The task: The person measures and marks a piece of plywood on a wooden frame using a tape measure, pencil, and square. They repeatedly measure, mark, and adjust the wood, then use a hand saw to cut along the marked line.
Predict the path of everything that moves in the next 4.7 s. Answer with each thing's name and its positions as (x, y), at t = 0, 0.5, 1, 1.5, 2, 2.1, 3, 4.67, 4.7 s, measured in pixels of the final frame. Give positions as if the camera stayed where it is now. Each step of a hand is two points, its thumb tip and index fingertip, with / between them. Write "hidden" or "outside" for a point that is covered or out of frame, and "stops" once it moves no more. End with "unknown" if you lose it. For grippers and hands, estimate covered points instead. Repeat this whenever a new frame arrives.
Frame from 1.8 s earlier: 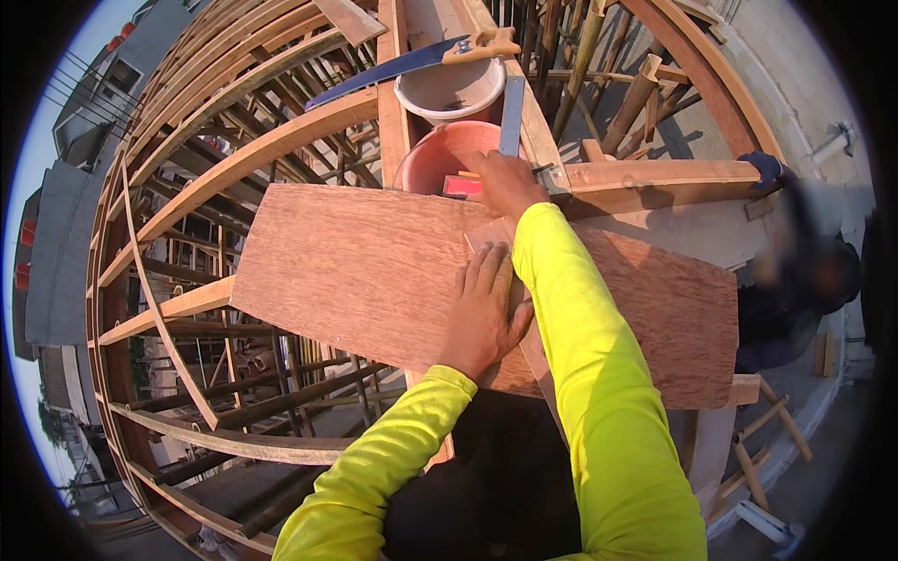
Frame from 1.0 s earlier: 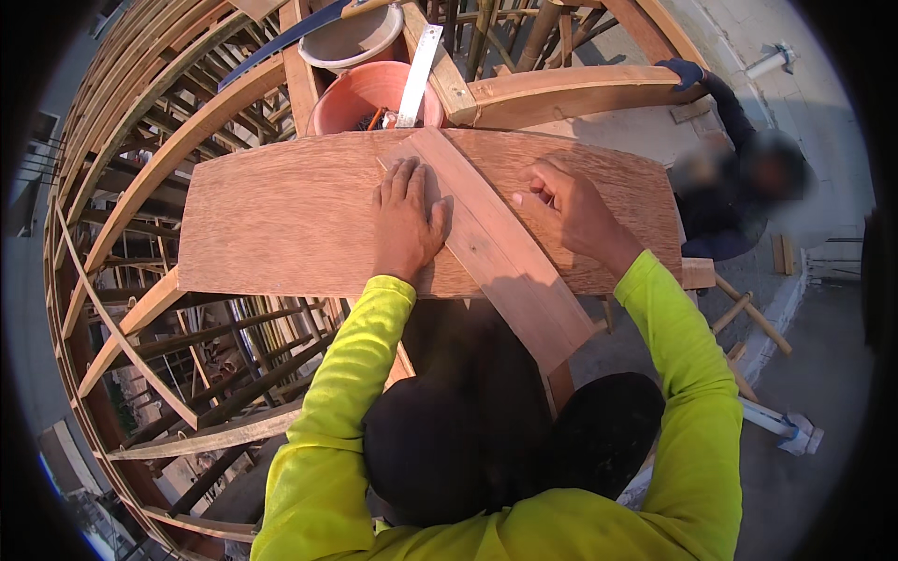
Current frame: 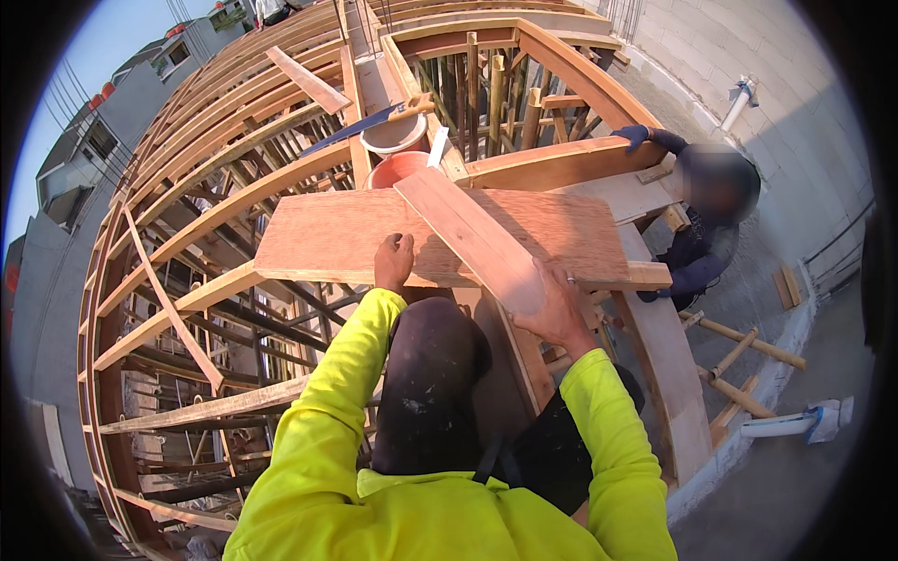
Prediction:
narrow plywood strip: (474, 238) (447, 247) (440, 229) (432, 228) (436, 230) (439, 232) (478, 268) (549, 456) (549, 456)
hand saw with wooden handle: (372, 122) (372, 122) (372, 122) (386, 126) (425, 98) (426, 98) (688, 348) outside outside
left hand: (407, 234)/(400, 234) (402, 225)/(377, 207) (421, 227)/(391, 211) (429, 237)/(398, 217) (421, 237)/(390, 214) (419, 235)/(388, 212) (436, 267)/(431, 249) (535, 464)/(526, 468) (536, 465)/(525, 470)
right hand: (517, 316)/(538, 259) (490, 282)/(492, 236) (423, 128)/(422, 120) (437, 128)/(424, 117) (443, 111)/(440, 102) (469, 120)/(468, 116) (702, 497)/(702, 485) outside outside

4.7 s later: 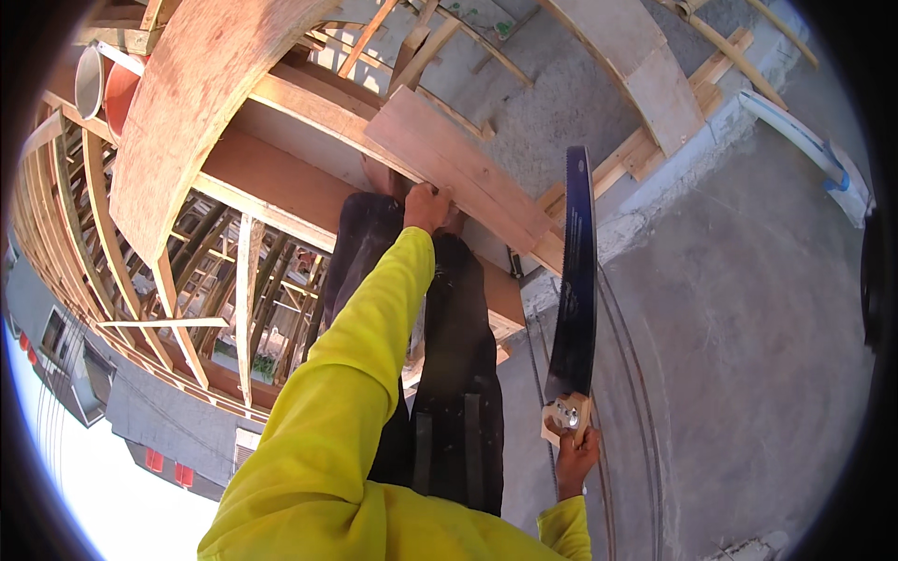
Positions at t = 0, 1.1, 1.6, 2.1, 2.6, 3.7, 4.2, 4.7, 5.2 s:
narrow plywood strip: (460, 168) (463, 165) (463, 170) (457, 170) (456, 165) (444, 158) (456, 160) stops
hand saw with wooden handle: (575, 302) (631, 285) (554, 155) (479, 137) (482, 126) (515, 218) (449, 209) (444, 222) (434, 210)
left hand: (447, 190)/(443, 195) (448, 189)/(441, 199) (450, 192)/(454, 202) (442, 186)/(447, 200) (446, 185)/(450, 195) (370, 142)/(367, 136) (378, 120)/(376, 117) stops
right hand: (565, 433)/(572, 430) (589, 466)/(599, 466) (615, 253)/(609, 211) (522, 201)/(519, 183) (527, 193)/(523, 180) (578, 420)/(607, 391) (533, 383)/(527, 354) (523, 389)/(507, 367) (509, 368)/(493, 340)

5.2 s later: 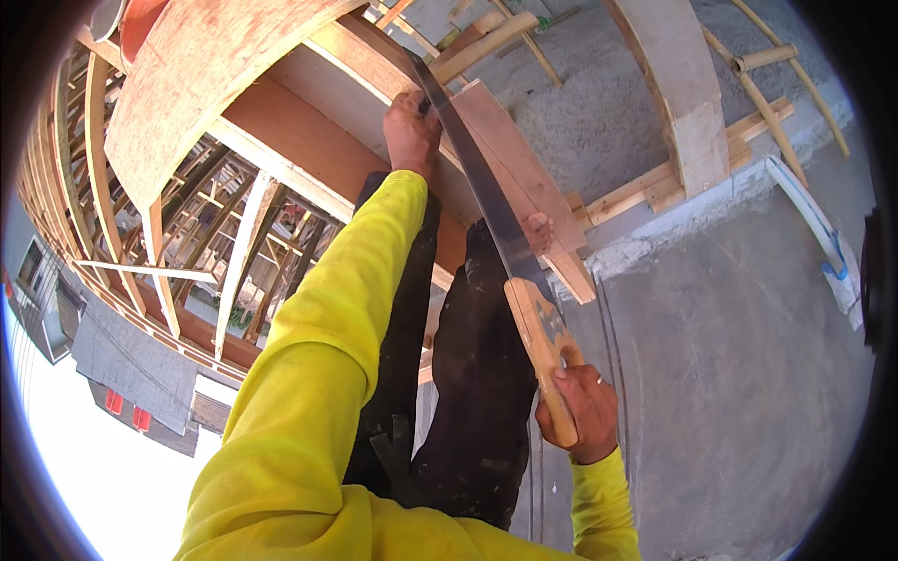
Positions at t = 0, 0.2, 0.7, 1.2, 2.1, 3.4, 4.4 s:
hand saw with wooden handle: (498, 224) (502, 234) (486, 194) (493, 212) (501, 231) (515, 252) (487, 153)
right hand: (549, 391)/(555, 372) (546, 400)/(557, 377) (529, 353)/(546, 304) (533, 395)/(552, 345) (530, 396)/(546, 345) (539, 415)/(552, 372) (500, 286)/(509, 226)

